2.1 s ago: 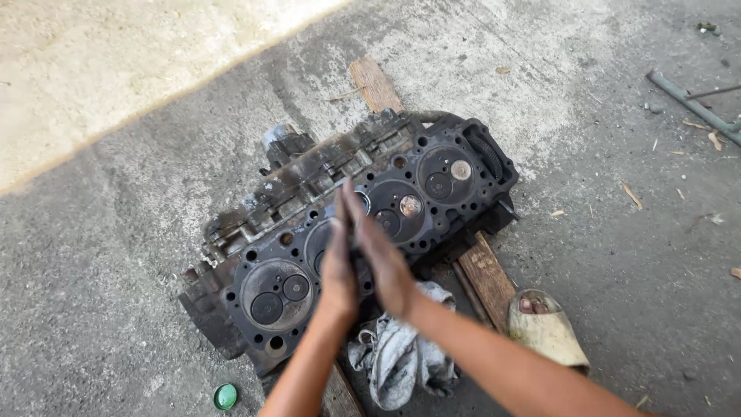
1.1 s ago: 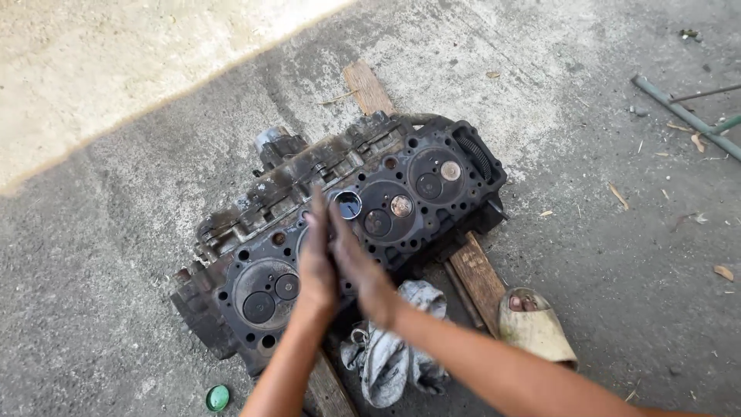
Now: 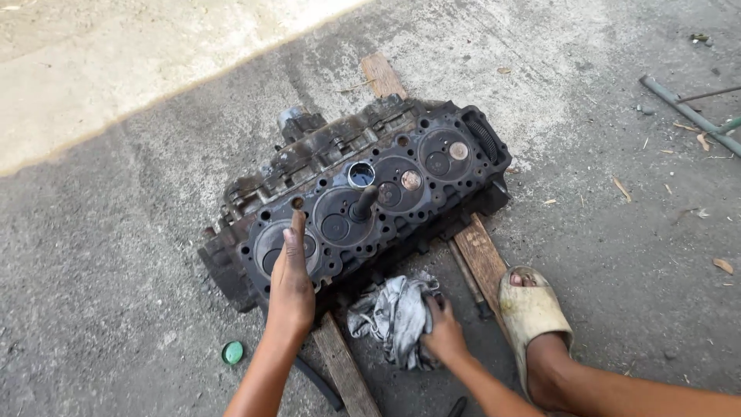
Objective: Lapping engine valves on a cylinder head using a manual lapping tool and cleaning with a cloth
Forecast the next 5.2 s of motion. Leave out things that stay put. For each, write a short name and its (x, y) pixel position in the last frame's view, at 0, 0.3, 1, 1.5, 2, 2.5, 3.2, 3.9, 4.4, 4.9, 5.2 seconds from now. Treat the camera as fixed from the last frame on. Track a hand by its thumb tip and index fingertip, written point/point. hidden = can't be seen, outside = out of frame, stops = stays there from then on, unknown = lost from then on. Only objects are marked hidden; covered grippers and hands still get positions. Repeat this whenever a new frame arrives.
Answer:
dark valve lapping stick: (365, 203) (365, 203) (365, 203) (370, 193) (376, 183) (377, 172) (367, 174) (369, 175) (370, 176) (355, 181) (346, 185)
grey-white cloth: (394, 319) (371, 333) (337, 336) stops
left hand: (289, 234)/(301, 217) (254, 255)/(276, 228) (324, 241)/(323, 217) (350, 154)/(335, 130) (360, 155)/(354, 127) (321, 157)/(307, 131) (356, 156)/(355, 132) (312, 157)/(304, 144) (324, 154)/(319, 141) (340, 153)/(332, 140) (326, 157)/(313, 143)
right hand: (425, 340)/(429, 296) (398, 324)/(402, 286) (403, 253)/(394, 243) (358, 164)/(349, 136) (365, 150)/(358, 126) (370, 131)/(361, 117) (358, 138)/(341, 117) (339, 178)/(332, 154) (358, 144)/(347, 127) (355, 166)/(337, 151) (344, 172)/(329, 156)

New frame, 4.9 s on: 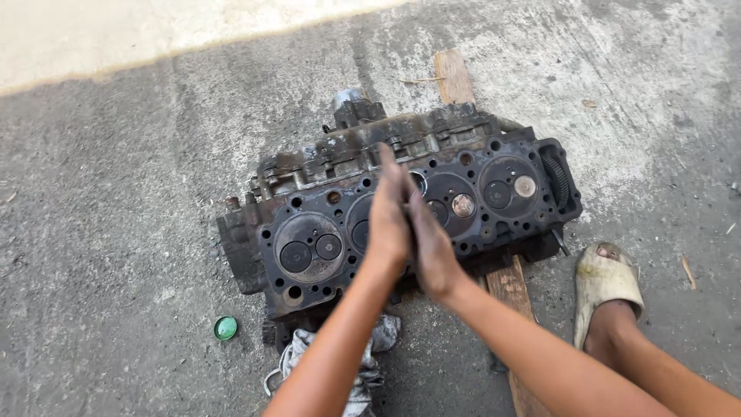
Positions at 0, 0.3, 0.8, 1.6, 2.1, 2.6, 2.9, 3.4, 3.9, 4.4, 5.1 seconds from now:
dark valve lapping stick: (404, 209) (394, 211) (428, 198) (390, 212) (398, 200) (393, 205) (421, 193) (410, 193) (399, 192) (385, 190) (405, 195)
left hand: (393, 167)/(384, 144) (376, 168)/(362, 143) (419, 196)/(410, 169) (410, 207)/(398, 187) (395, 199)/(367, 155) (361, 164)/(339, 132) (410, 180)/(397, 145) (356, 162)/(333, 128) (348, 154)/(327, 121) (367, 173)/(360, 129) (391, 186)/(371, 154)
right hand: (410, 191)/(389, 163) (394, 195)/(379, 167) (443, 139)/(434, 127) (413, 170)/(399, 157) (394, 171)/(365, 149) (393, 185)/(368, 152) (406, 157)/(393, 117) (385, 144)/(367, 107) (385, 154)/(359, 119) (372, 193)/(348, 150) (389, 153)/(369, 117)

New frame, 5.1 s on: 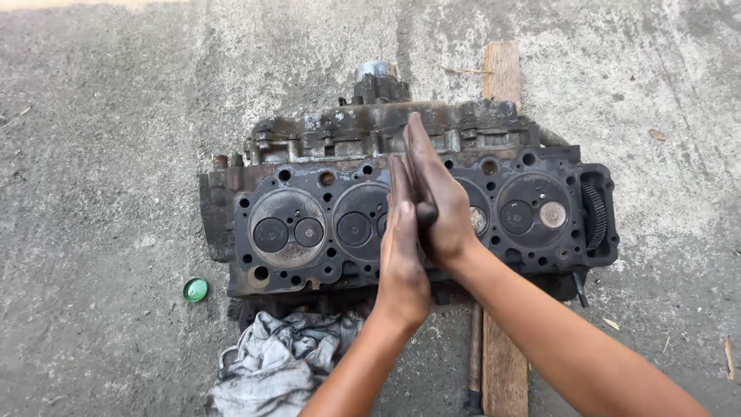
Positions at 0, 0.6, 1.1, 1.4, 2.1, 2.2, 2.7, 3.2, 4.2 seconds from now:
dark valve lapping stick: (424, 217) (414, 214) (389, 227) (402, 227) (391, 224) (415, 215) (398, 220) (402, 207) (400, 211)
left hand: (410, 202)/(400, 158) (396, 191)/(390, 144) (363, 167)/(360, 129) (385, 173)/(382, 136) (376, 174)/(361, 134) (370, 174)/(357, 136) (383, 173)/(369, 142) (400, 204)/(381, 164) (393, 210)/(373, 169)
right hand: (420, 162)/(409, 116) (414, 160)/(397, 122) (404, 216)/(382, 157) (408, 204)/(387, 158) (402, 211)/(384, 169) (414, 170)/(397, 132) (406, 206)/(387, 151) (402, 160)/(385, 122) (396, 163)/(390, 124)

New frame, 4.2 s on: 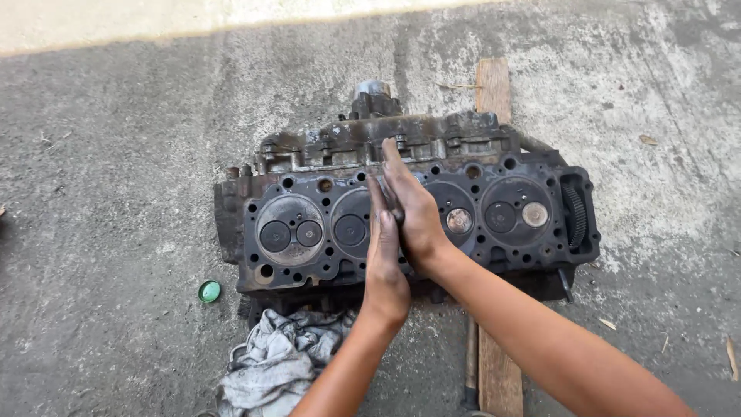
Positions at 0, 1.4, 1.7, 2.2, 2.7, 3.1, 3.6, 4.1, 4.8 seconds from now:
dark valve lapping stick: (396, 215) (366, 222) (366, 227) (387, 222) (399, 218) (398, 217) (398, 228) stops
small round tin of lapping compound: (405, 190) (405, 190) (405, 190) (405, 190) (405, 190) (405, 190) (405, 190) (400, 179) (307, 174)
left hand: (387, 213)/(372, 178) (342, 182)/(350, 152) (346, 183)/(351, 162) (381, 214)/(373, 185) (343, 260)/(325, 228) (351, 267)/(329, 230) stops
right hand: (391, 173)/(388, 139) (367, 211)/(359, 173) (366, 209)/(360, 176) (392, 166)/(373, 137) (379, 233)/(382, 211) (377, 216)/(382, 203) (418, 224)/(418, 158) (411, 203)/(417, 167) (335, 193)/(319, 158)

